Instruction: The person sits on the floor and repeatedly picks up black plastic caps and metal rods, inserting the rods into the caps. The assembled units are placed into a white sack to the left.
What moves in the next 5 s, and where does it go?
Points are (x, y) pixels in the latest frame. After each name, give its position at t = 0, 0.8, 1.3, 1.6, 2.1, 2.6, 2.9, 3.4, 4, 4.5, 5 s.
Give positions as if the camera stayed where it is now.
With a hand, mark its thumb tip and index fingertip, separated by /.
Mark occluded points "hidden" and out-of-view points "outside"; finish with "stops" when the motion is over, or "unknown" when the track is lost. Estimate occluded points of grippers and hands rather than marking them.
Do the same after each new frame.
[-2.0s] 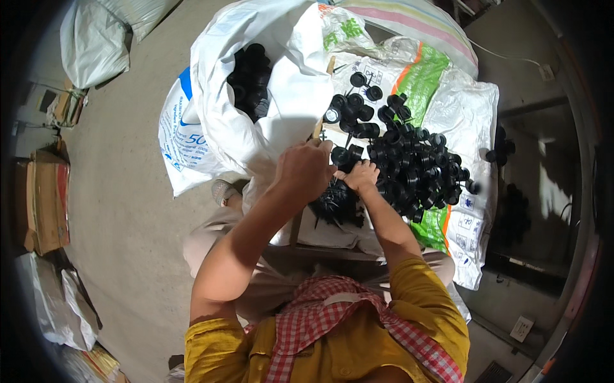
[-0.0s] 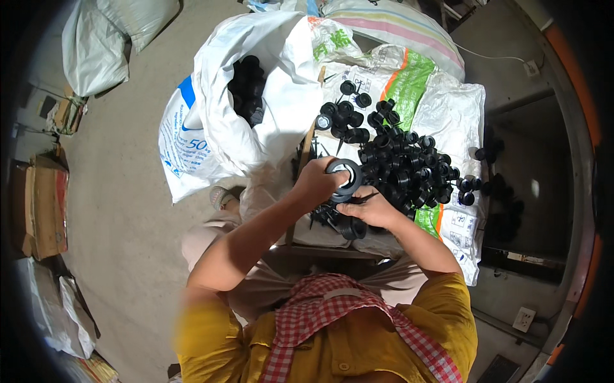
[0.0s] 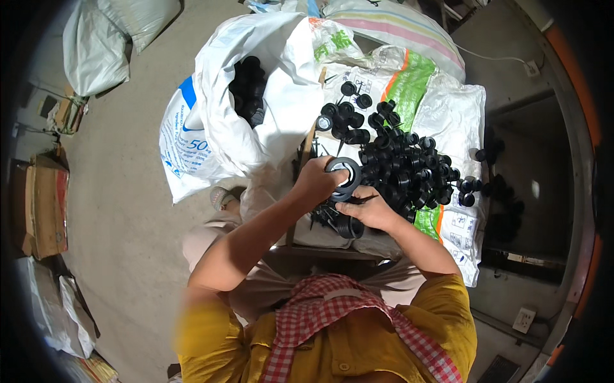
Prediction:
black plastic cap: (342, 175) (347, 190) (351, 198) (351, 202) (356, 203) (365, 205) (375, 195) hidden hidden hidden hidden
thin black rod: (364, 199) (383, 208) (379, 199) (384, 208) (399, 199) hidden hidden hidden hidden hidden hidden
black plastic cap: hidden (338, 139) (338, 139) (338, 139) (338, 139) (338, 139) (338, 139) (338, 139) (334, 139) (300, 122) hidden
left hand: (345, 174)/(344, 169) (358, 194)/(361, 181) (358, 222)/(352, 184) (356, 220)/(357, 190) (358, 214)/(368, 193) (356, 218)/(371, 214) (359, 211)/(380, 205) (337, 203)/(349, 180) (315, 167)/(317, 135) (323, 208)/(331, 177) (317, 200)/(325, 176)
right hand: (340, 210)/(341, 205) (363, 186)/(362, 184) (362, 181)/(364, 195) (369, 187)/(368, 198) (390, 176)/(379, 192) (379, 178)/(372, 196) (403, 180)/(390, 195) (377, 172)/(376, 170) (331, 154)/(332, 147) (318, 125)/(325, 115) (344, 95)/(368, 90)

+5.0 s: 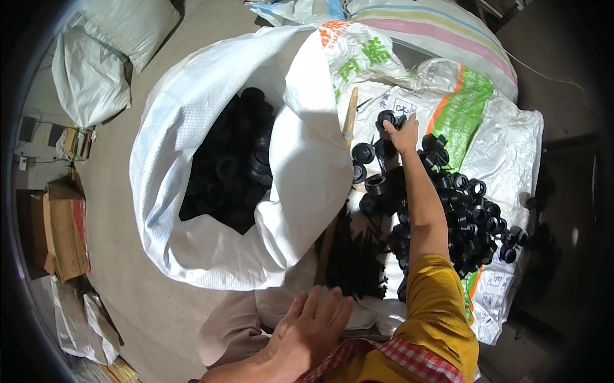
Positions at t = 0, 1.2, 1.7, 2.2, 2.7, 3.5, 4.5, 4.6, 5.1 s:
pair of black caps on a rod: (393, 121) (372, 323) (358, 327) hidden hidden hidden hidden hidden hidden
pair of black caps on a rod: hidden hidden hidden hidden (360, 238) (383, 353) hidden hidden hidden
pair of black caps on a rod: hidden hidden hidden hidden hidden hidden (374, 203) (372, 212) (379, 309)
left hand: (333, 325)/(346, 298) (368, 325)/(370, 310) (356, 342)/(362, 323) (358, 306)/(379, 290) (341, 280)/(336, 244) (374, 364)/(383, 357) (338, 274)/(337, 238) (344, 277)/(340, 241) (363, 319)/(373, 311)
right hand: (381, 124)/(409, 115) (375, 333)/(385, 325) (411, 371)/(402, 367) (401, 250)/(403, 235) (358, 243)/(362, 232) (407, 361)/(389, 356) (359, 214)/(363, 210) (365, 222)/(367, 220) (367, 319)/(381, 307)

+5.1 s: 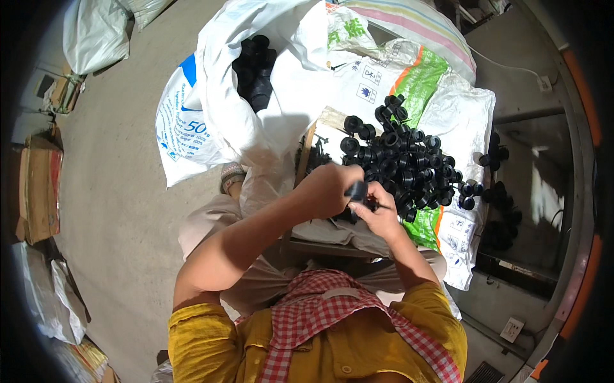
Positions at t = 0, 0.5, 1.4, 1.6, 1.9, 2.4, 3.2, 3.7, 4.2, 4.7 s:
pair of black caps on a rod: (350, 146) (350, 146) (354, 136) (348, 153) (350, 182) (362, 229) (339, 160) (348, 188) (338, 146) hidden
pair of black caps on a rod: hidden hidden hidden hidden hidden hidden hidden hidden (364, 150) (353, 157)
left hand: (346, 198)/(354, 188) (363, 190)/(366, 171) (334, 151)/(327, 122) (343, 155)/(338, 130) (351, 173)/(346, 164) (347, 218)/(358, 213) (339, 178)/(356, 164) (345, 189)/(343, 166) (326, 152)/(340, 133) (326, 168)/(338, 133)
right hand: (347, 211)/(359, 198) (392, 174)/(379, 180) (346, 151)/(349, 146) (353, 178)/(353, 176) (359, 191)/(362, 182) (374, 228)/(347, 237) (395, 225)/(381, 235) (359, 164)/(359, 156) (338, 183)/(346, 172) (352, 174)/(353, 160)

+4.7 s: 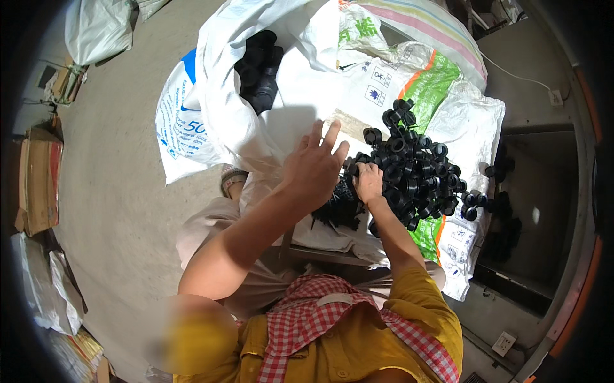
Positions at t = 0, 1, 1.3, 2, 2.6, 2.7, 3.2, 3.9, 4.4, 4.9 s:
pair of black caps on a rod: (359, 165) (357, 240) (364, 260) (365, 182) hidden hidden hidden hidden hidden hidden
pair of black caps on a rod: (372, 136) (372, 136) (372, 136) (372, 136) (365, 143) (355, 148) (356, 204) (370, 215) (288, 64) hidden
pair of black caps on a rod: hidden hidden hidden hidden hidden hidden (326, 147) (326, 147) (332, 150) (352, 167)
left hand: (329, 176)/(344, 140) (349, 227)/(354, 215) (355, 221)/(361, 217) (345, 196)/(355, 178) (347, 172)/(342, 136) (352, 176)/(343, 143) (345, 200)/(353, 184) (361, 203)/(374, 190) (304, 117)/(327, 72) (346, 175)/(344, 153)
right hand: (356, 178)/(357, 164) (362, 224)/(365, 212) (362, 226)/(357, 233) (358, 178)/(358, 173) (363, 154)/(373, 141) (356, 159)/(363, 147) (359, 211)/(389, 179) (409, 206)/(393, 212) (334, 155)/(348, 144) (360, 182)/(363, 175)

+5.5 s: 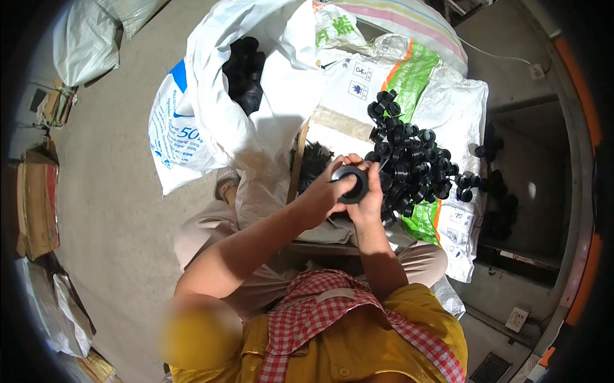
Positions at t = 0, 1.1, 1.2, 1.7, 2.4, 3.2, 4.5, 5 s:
pair of black caps on a rod: hidden (361, 182) (358, 183) (345, 196) (352, 198) hidden hidden hidden
pair of black caps on a rod: hidden hidden hidden hidden hidden (353, 172) (339, 159) (352, 164)
left hand: (351, 176)/(352, 166) (356, 184)/(340, 158) (359, 183)/(343, 163) (345, 199)/(348, 190) (354, 195)/(360, 175) (341, 152)/(327, 124) (342, 169)/(352, 168) (345, 182)/(353, 172)
right hand: (375, 163)/(357, 165) (359, 195)/(371, 184) (354, 197)/(367, 185) (348, 216)/(355, 196) (375, 176)/(360, 174) (357, 183)/(358, 173) (400, 236)/(389, 242) (366, 154)/(364, 139)

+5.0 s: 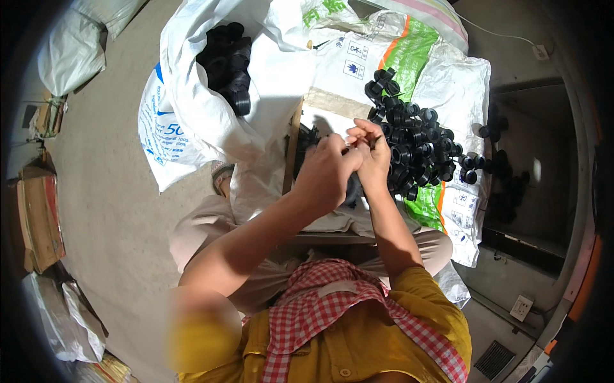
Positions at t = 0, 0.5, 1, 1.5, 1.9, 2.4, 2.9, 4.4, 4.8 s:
pair of black caps on a rod: (347, 151) (253, 78) hidden hidden hidden hidden hidden hidden hidden
pair of black caps on a rod: hidden (361, 171) (372, 175) (352, 198) (350, 202) (354, 194) (286, 66) hidden hidden
pair of black caps on a rod: hidden hidden hidden hidden hidden hidden hidden (353, 196) (357, 177)
left hand: (341, 170)/(350, 160) (325, 128)/(333, 91) (366, 186)/(353, 159) (344, 214)/(352, 186) (338, 212)/(338, 201) (359, 190)/(362, 178) (306, 107)/(312, 79) (351, 201)/(366, 178) (365, 191)/(355, 145)
right hand: (363, 138)/(360, 122) (357, 181)/(369, 174) (391, 167)/(381, 166) (358, 219)/(371, 201) (353, 221)/(359, 213) (383, 166)/(368, 172) (325, 181)/(353, 148) (377, 198)/(372, 185) (363, 197)/(372, 187)

